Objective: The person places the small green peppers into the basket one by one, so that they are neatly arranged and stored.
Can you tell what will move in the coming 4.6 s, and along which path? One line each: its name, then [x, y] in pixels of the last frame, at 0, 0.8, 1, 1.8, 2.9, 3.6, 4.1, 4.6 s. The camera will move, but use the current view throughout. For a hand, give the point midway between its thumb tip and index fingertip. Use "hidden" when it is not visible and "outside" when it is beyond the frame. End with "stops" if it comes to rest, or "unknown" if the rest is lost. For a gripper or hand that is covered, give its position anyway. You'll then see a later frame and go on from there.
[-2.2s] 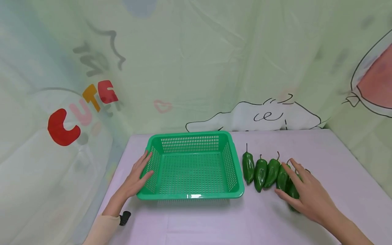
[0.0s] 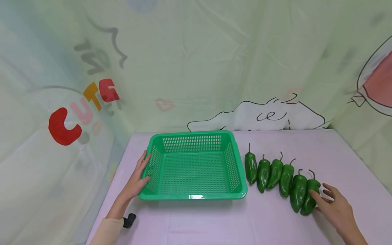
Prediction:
small green pepper: [311, 196] [312, 197] [313, 197] [311, 180] [231, 154] [187, 149] [166, 152] [162, 157]
right hand: [328, 186] [322, 189] [325, 190] [324, 168] [252, 143] [203, 139] [181, 144] [174, 149]

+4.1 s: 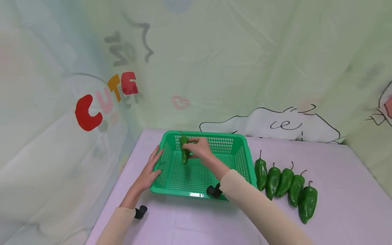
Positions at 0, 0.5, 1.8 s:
small green pepper: [184, 149] [180, 154] [173, 168]
right hand: [195, 143] [187, 148] [183, 165]

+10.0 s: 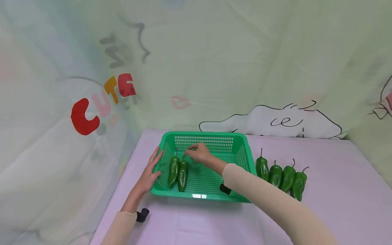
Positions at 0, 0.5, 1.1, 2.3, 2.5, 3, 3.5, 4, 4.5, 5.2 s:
small green pepper: [298, 186] [298, 186] [298, 186] [298, 186] [303, 189] [304, 190] [309, 173] [291, 164] [247, 152] [203, 153]
right hand: [195, 150] [215, 145] [259, 144] [317, 173] [314, 176] [311, 177] [316, 160] [300, 151] [254, 139] [211, 142]

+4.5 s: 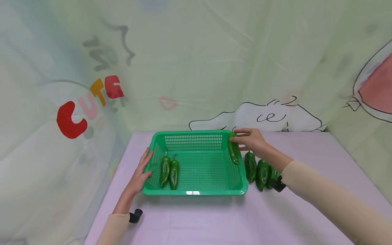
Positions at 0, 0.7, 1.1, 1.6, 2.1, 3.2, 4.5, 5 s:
small green pepper: [233, 148] [192, 151] [185, 157] [183, 166] stops
right hand: [241, 135] [200, 140] [193, 146] [191, 155] [190, 155] [220, 139] [286, 156] [285, 165]

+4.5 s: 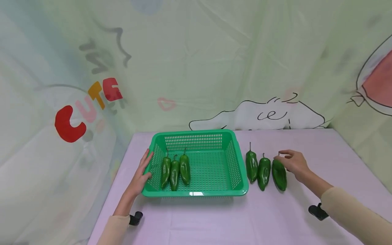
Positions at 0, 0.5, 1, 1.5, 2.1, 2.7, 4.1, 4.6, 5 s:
small green pepper: [279, 174] [281, 175] [279, 167] [274, 156] [233, 147] [202, 151] [194, 169] stops
right hand: [287, 155] [287, 163] [286, 155] [282, 144] [241, 135] [210, 140] [202, 157] [202, 157] [206, 140]

